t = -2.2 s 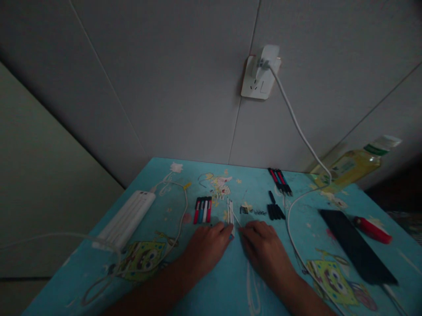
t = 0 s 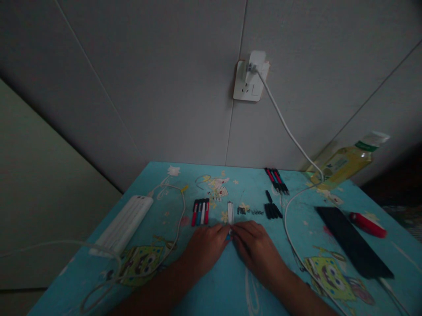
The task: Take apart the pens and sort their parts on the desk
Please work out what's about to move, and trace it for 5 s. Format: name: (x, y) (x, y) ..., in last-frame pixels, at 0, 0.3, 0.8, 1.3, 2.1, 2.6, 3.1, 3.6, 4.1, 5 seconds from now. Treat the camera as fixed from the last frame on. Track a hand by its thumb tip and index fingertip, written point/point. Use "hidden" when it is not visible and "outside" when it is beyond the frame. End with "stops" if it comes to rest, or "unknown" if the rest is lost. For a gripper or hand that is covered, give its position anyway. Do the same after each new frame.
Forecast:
blue pen barrel: (229, 236) (229, 237) (229, 233) (230, 229) (228, 221) (225, 222) (225, 219) (223, 213) (212, 203) (192, 206)
left hand: (228, 238)/(231, 229) (227, 238)/(230, 229) (232, 242)/(236, 232) (229, 230)/(231, 217) (226, 227)/(225, 213) (224, 227)/(226, 213) (223, 226)/(227, 210) (221, 220)/(220, 200) (209, 208)/(210, 192) (192, 209)/(195, 200)
right hand: (237, 238)/(227, 227) (236, 239)/(227, 227) (237, 240)/(234, 235) (237, 236)/(236, 235) (232, 244)/(227, 240) (217, 262)/(214, 252) (223, 259)/(219, 258) (229, 250)/(217, 243) (241, 232)/(234, 227) (226, 190)/(223, 188)

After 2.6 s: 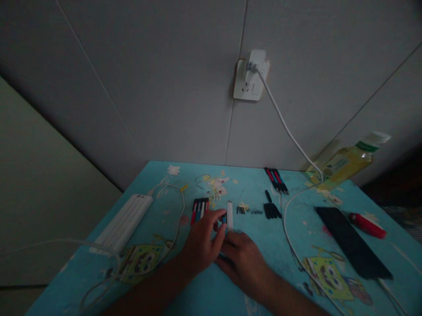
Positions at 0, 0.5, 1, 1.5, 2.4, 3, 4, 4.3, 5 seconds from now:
blue pen barrel: (224, 220) (224, 218) (222, 212) (211, 202) (191, 205) stops
red pen barrel: (271, 179) (271, 179) (271, 179) (271, 179) (271, 179) (271, 179) (269, 173) (269, 174) (259, 169)
left hand: (223, 226)/(225, 212) (223, 225)/(227, 208) (220, 219)/(219, 199) (209, 207)/(209, 191) (191, 208)/(195, 199) (189, 208)/(194, 202) stops
right hand: (216, 260)/(213, 250) (221, 257)/(217, 257) (228, 249)/(216, 241) (240, 230)/(233, 226) (226, 189)/(222, 187) (221, 188)/(218, 189) (276, 183)/(274, 185) (275, 181)/(276, 182) (266, 177)/(265, 172)

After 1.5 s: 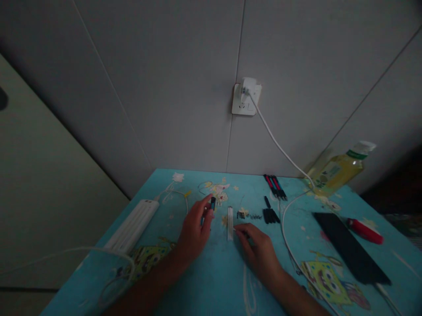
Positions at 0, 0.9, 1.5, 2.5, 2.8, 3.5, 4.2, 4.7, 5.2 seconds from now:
blue pen barrel: (212, 206) (195, 210) (194, 210) (195, 209) (195, 209) (193, 209) (194, 218) stops
red pen barrel: (270, 184) (270, 184) (270, 184) (267, 180) (268, 181) (257, 176) (239, 200) (230, 209) hidden
black pen grip section: hidden hidden hidden hidden hidden (268, 188) (255, 215) (247, 220) hidden
left hand: (210, 211)/(211, 196) (194, 213)/(198, 204) (192, 213)/(197, 207) (191, 213)/(196, 205) (191, 213)/(196, 206) (191, 212)/(195, 205) (193, 212)/(196, 206) (202, 213)/(207, 203) (230, 236)/(240, 226)
right hand: (239, 234)/(233, 229) (227, 195)/(224, 193) (222, 194)/(220, 196) (275, 190)/(273, 191) (274, 187)/(275, 189) (265, 184)/(264, 179) (254, 217)/(249, 208) (249, 224)/(240, 218) (241, 230)/(237, 239)

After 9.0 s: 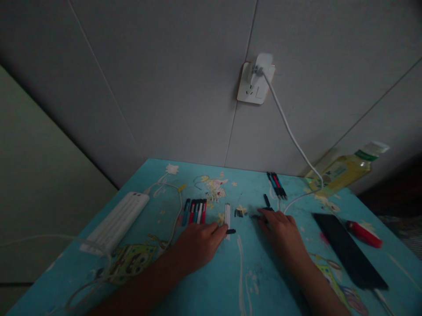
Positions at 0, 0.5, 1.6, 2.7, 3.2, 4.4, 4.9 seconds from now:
red pen barrel: (225, 232) (229, 240) (226, 238) (227, 236) (226, 234) hidden hidden
black pen grip section: (231, 232) (233, 239) (232, 237) (233, 236) (233, 234) (259, 207) (267, 200)
left hand: (221, 236)/(227, 228) (228, 244)/(228, 238) (227, 243)/(230, 233) (227, 242)/(226, 239) (227, 240)/(226, 237) (216, 227)/(217, 230) (217, 229)/(218, 231)
right hand: (264, 220)/(259, 211) (237, 241)/(233, 246) (238, 239)/(232, 241) (237, 240)/(230, 236) (238, 239)/(230, 234) (265, 215)/(262, 206) (270, 205)/(267, 199)

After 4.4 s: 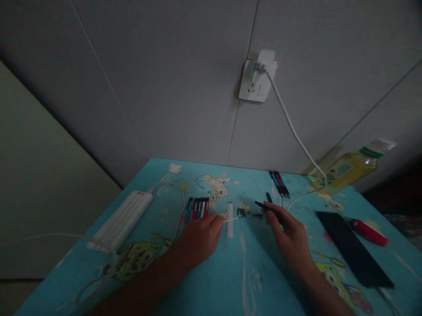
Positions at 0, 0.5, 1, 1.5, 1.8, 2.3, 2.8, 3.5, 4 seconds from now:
black pen grip section: (262, 205) (270, 198) (268, 197) stops
white pen refill: (232, 219) (234, 220) (234, 222) (234, 221) (233, 222) (230, 218) (224, 213) stops
right hand: (268, 214)/(265, 205) (273, 203)/(270, 197) (269, 202)/(267, 198) (277, 202)/(273, 196) (262, 214)/(256, 206) (250, 220)/(246, 216) (239, 216)/(236, 212) stops

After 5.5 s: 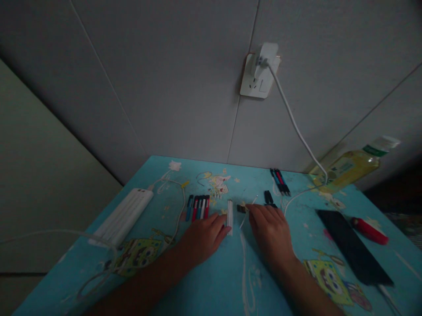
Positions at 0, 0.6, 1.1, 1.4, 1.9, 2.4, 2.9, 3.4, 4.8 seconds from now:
red pen barrel: hidden hidden hidden hidden hidden hidden (226, 233) (228, 228) (203, 198)
white pen refill: (248, 212) (235, 218) (233, 216) stops
left hand: (228, 229)/(229, 219) (228, 242)/(231, 229) (228, 237)/(230, 231) (228, 236)/(228, 233) (227, 234)/(227, 232) (226, 234)/(227, 232) (226, 233)/(227, 230) (229, 231)/(235, 216) (203, 195)/(204, 189)
right hand: (251, 215)/(245, 208) (240, 224)/(233, 213) (237, 229)/(232, 226) (235, 232)/(230, 226) (234, 232)/(229, 226) (235, 231)/(229, 225) (234, 233)/(230, 228) (237, 228)/(233, 228) (236, 226)/(235, 225)

